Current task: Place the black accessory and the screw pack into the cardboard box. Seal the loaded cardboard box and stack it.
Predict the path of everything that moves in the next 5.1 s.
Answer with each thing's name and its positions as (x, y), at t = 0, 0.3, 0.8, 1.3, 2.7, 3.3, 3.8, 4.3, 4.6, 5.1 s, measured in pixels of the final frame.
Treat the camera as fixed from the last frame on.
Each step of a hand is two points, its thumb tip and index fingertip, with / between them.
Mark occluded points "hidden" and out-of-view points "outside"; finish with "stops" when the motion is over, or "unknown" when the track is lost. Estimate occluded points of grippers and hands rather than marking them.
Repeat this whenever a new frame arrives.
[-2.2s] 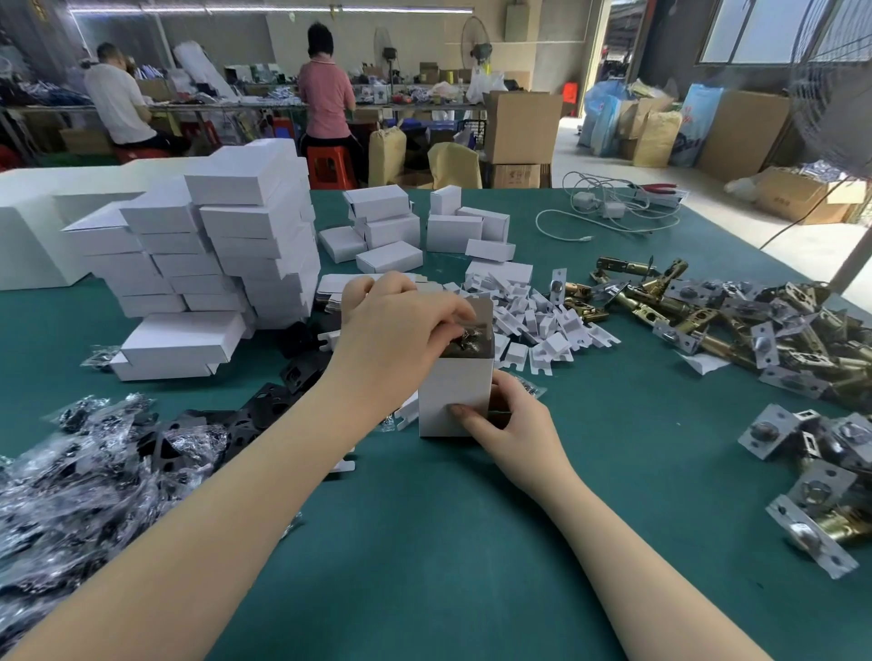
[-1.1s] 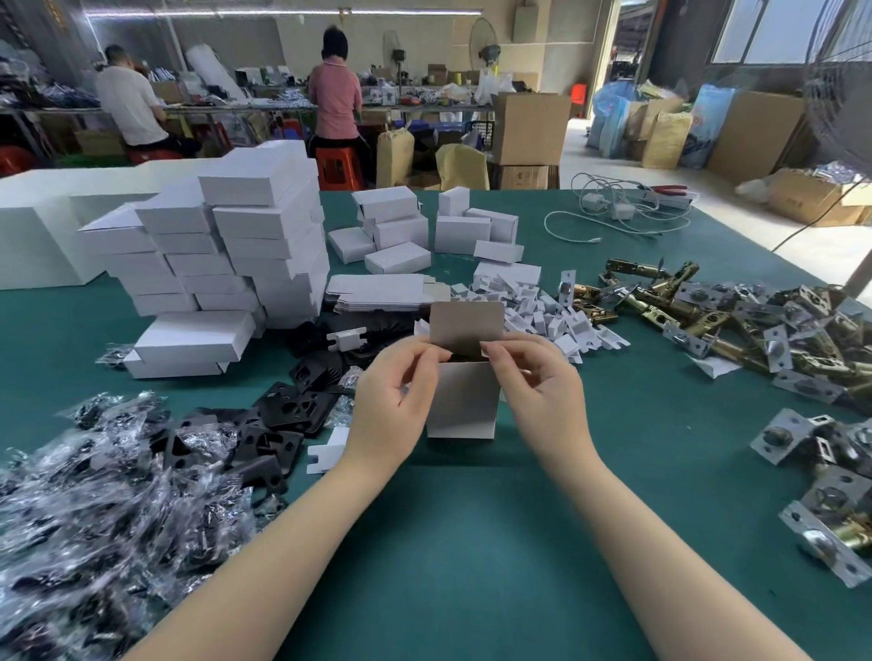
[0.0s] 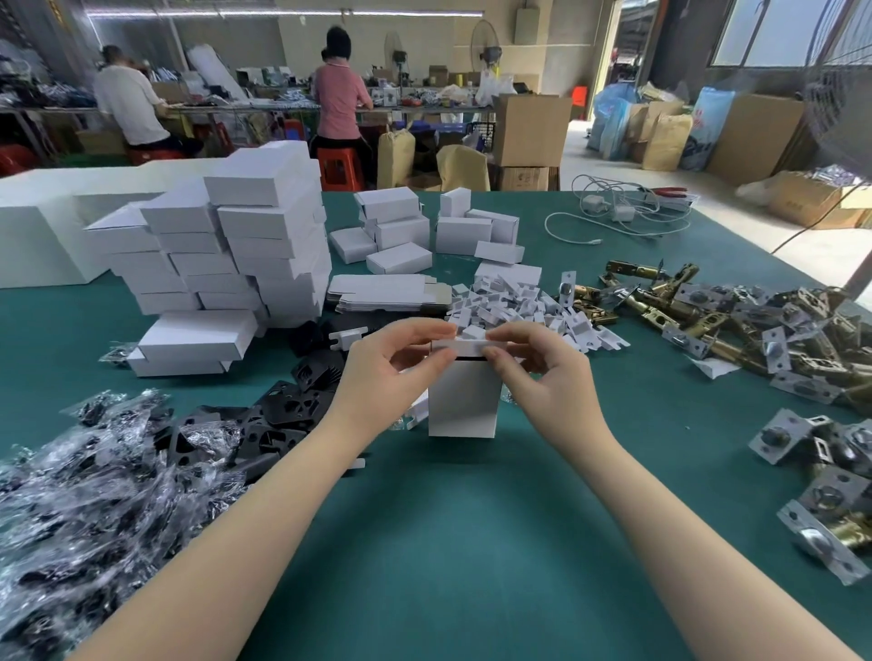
white cardboard box: (463, 395) (463, 396) (462, 395) (464, 392) (184, 316) stops
white cardboard box: (381, 286) (381, 286) (381, 286) (381, 286) (381, 286) (381, 286) (421, 271) (432, 249) (467, 337) (464, 338)
left hand: (448, 353)/(455, 330) (446, 357)/(453, 342) (448, 362)/(452, 350) (470, 362)/(459, 347) (272, 270)/(248, 227) (417, 311)/(416, 309) (387, 282)/(401, 279) (405, 243)/(415, 237) (460, 354)/(462, 323) (466, 404)/(458, 332)
right hand: (487, 348)/(490, 336) (487, 355)/(487, 345) (482, 360)/(487, 351) (483, 412)/(483, 339) (473, 424)/(466, 394) (470, 419)/(461, 404) (469, 417)/(459, 406) (491, 381)/(495, 358) (510, 385)/(525, 347) (504, 397)/(515, 356)

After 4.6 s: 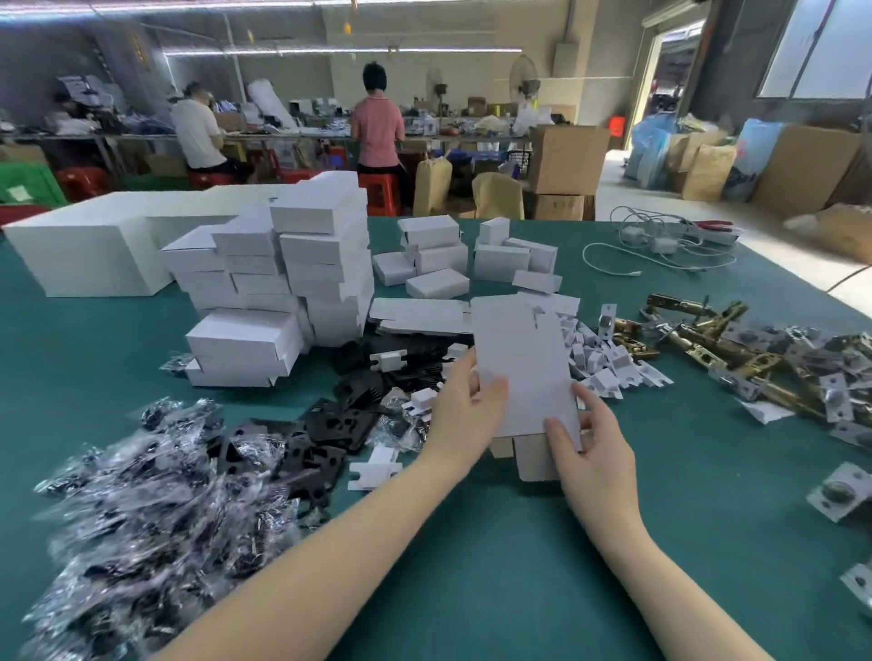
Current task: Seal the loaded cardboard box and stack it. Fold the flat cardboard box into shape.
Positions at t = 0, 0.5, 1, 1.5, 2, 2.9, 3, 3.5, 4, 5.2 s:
white cardboard box: (523, 375) (515, 377) (518, 379) (520, 378) (527, 380) (527, 408) (531, 416) (521, 432) (514, 425) (528, 386)
left hand: (500, 383)/(502, 353) (504, 435)/(498, 361) (495, 411)/(497, 363) (490, 422)/(495, 362) (501, 439)/(488, 357) (503, 425)/(483, 368) (510, 436)/(482, 373) (492, 408)/(487, 432) (478, 397)/(464, 428) (540, 449)/(517, 384)
right hand: (549, 418)/(565, 381) (541, 430)/(554, 389) (525, 432)/(532, 403) (529, 429)/(551, 383) (563, 433)/(560, 385) (557, 402)/(538, 412) (562, 401)/(546, 422) (554, 409)/(559, 452) (549, 415)/(543, 442) (593, 401)/(565, 386)

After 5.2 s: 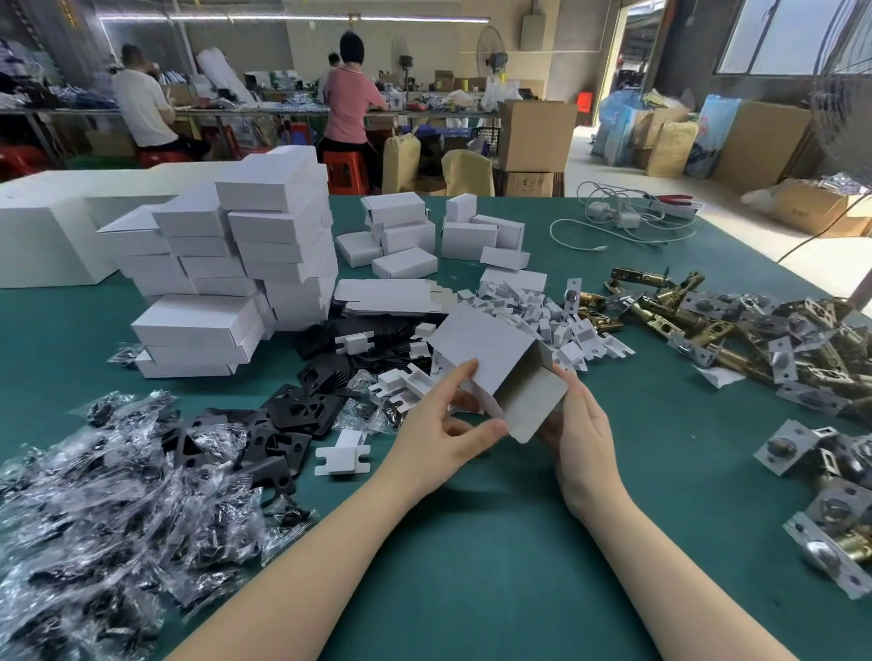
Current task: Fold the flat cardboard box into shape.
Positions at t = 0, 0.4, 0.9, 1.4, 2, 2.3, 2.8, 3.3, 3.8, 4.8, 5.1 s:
white cardboard box: (490, 361) (490, 361) (485, 359) (489, 364) (486, 376) (493, 381) (478, 368) stops
left hand: (506, 423)/(483, 361) (490, 396)/(473, 358) (481, 394)/(459, 349) (452, 382)/(465, 354) (474, 406)/(466, 382) (493, 420)/(484, 396) (462, 392)/(459, 377) (462, 393)/(460, 378) (465, 389)/(463, 387) (472, 406)/(470, 388) (481, 402)/(478, 391)
right hand: (558, 374)/(530, 360) (533, 387)/(537, 362) (504, 413)/(517, 366) (529, 395)/(521, 370) (506, 413)/(518, 399) (523, 413)/(530, 407) (537, 412)/(502, 395) (512, 442)/(493, 394) (498, 412)/(504, 396) (497, 423)/(500, 415) (499, 412)/(516, 380)

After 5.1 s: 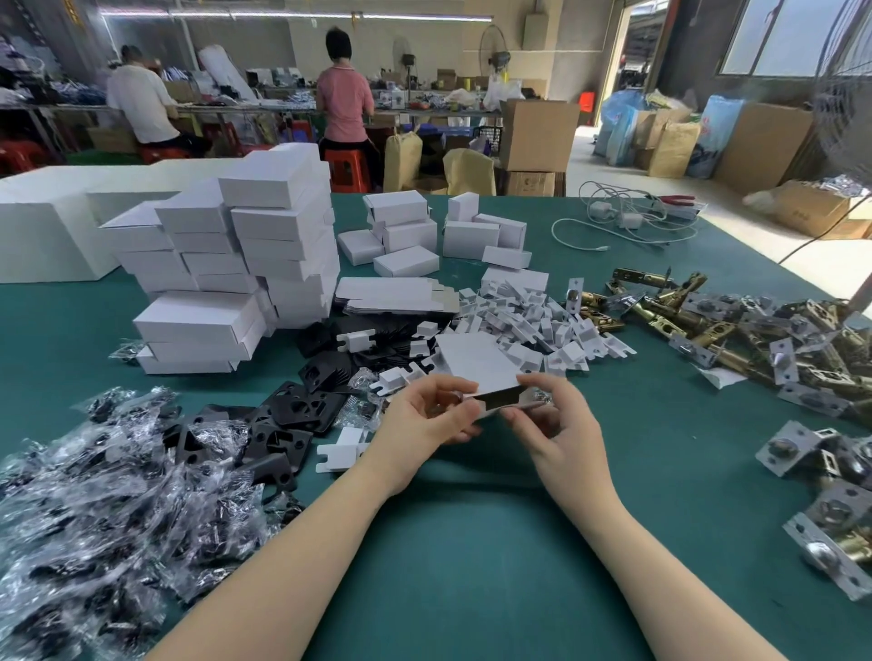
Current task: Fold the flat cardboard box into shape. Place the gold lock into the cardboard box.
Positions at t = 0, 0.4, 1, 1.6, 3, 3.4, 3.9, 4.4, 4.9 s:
white cardboard box: (478, 368) (483, 375) (486, 362) (488, 408) (477, 398) (471, 389) (527, 392) (482, 390) (521, 398)
left hand: (482, 401)/(480, 389) (486, 409)/(480, 408) (515, 429)/(500, 397) (492, 450)/(470, 368) (484, 437)/(458, 359) (496, 425)/(454, 357) (511, 427)/(489, 348) (489, 402)/(459, 353) (499, 430)/(498, 383)
right hand: (501, 411)/(517, 379) (516, 394)/(522, 389) (525, 390)/(541, 376) (529, 386)/(535, 371) (502, 406)/(514, 352) (501, 400)/(507, 364) (583, 377)/(585, 362) (535, 393)/(527, 419) (703, 356)/(696, 322)

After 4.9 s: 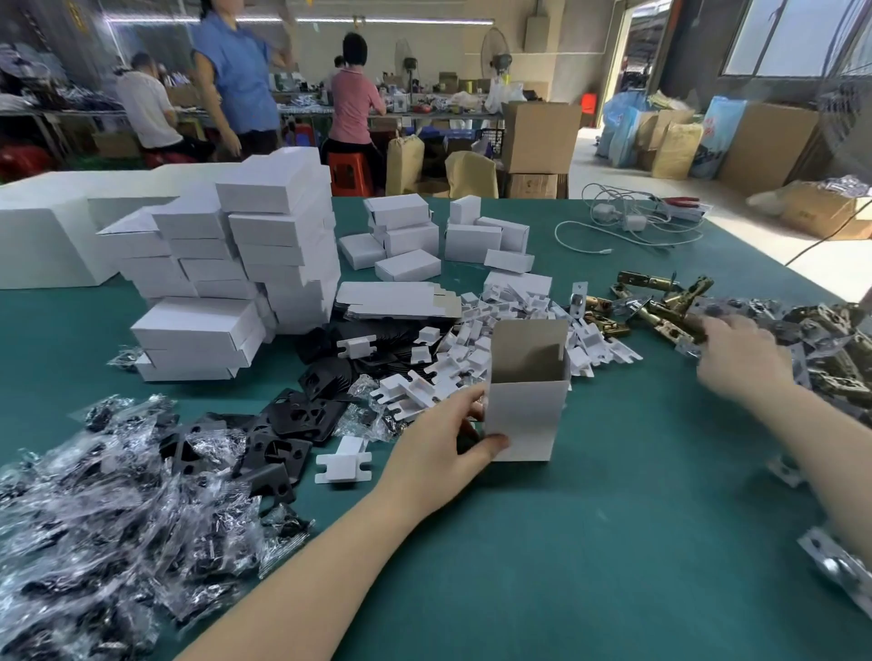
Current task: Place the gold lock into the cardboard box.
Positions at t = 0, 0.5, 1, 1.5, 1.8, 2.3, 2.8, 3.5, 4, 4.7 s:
white cardboard box: (525, 406) (524, 404) (523, 405) (511, 394) (511, 394) (524, 408) (515, 400) (515, 405) (505, 397) (503, 398)
gold lock latch: (691, 349) (691, 349) (693, 373) (645, 398) (644, 397) (625, 380) (591, 259) (515, 335) (503, 370) (503, 370)
left hand: (502, 439)/(501, 391) (501, 437)/(501, 393) (501, 439)/(500, 392) (495, 429)/(498, 394) (494, 429)/(491, 390) (499, 439)/(505, 398) (495, 433)/(500, 399) (497, 435)/(493, 407) (484, 429)/(485, 396) (478, 427)/(478, 383)
right hand: (711, 362)/(703, 327) (729, 383)/(720, 356) (687, 360)/(712, 371) (649, 380)/(658, 377) (683, 400)/(662, 388) (646, 368)/(637, 350) (629, 222)/(656, 176) (521, 298)/(523, 269) (572, 319)/(571, 298) (526, 410)/(524, 393)

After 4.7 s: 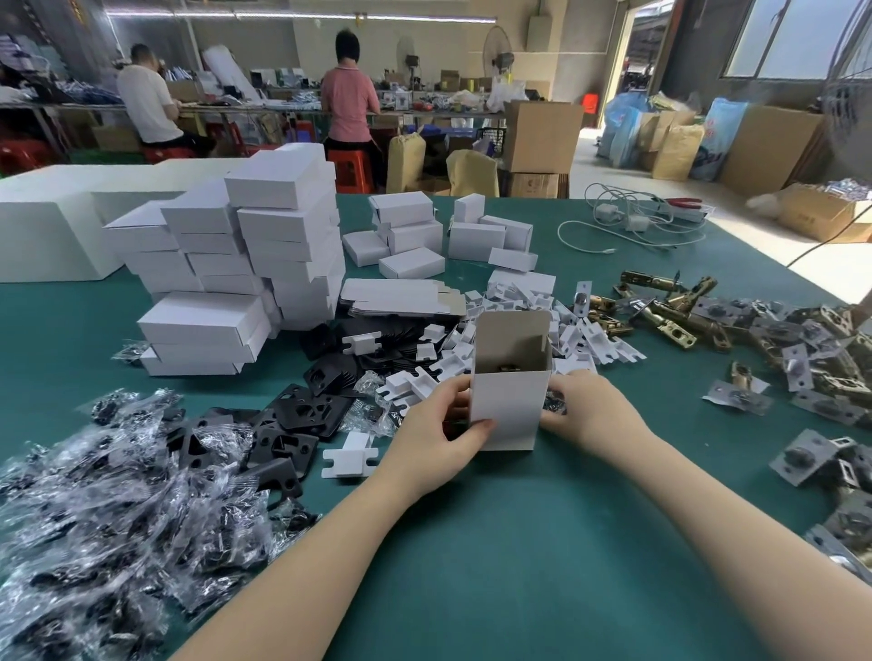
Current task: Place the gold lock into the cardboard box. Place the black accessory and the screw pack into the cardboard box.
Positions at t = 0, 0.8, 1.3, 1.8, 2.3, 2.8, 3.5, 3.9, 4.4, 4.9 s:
black strike plate: hidden hidden hidden hidden hidden hidden hidden hidden (375, 323) (390, 348)
left hand: (485, 423)/(485, 381) (486, 423)/(483, 380) (485, 422)/(483, 378) (486, 421)/(486, 379) (486, 419)/(486, 378) (416, 341)/(425, 316) (321, 373)/(316, 371) (325, 326)/(331, 334) (377, 331)/(380, 309) (386, 332)/(397, 334)
right hand: (531, 407)/(529, 391) (516, 390)/(519, 380) (538, 369)/(542, 372) (584, 295)/(596, 273) (535, 355)/(528, 338) (501, 428)/(509, 378) stops

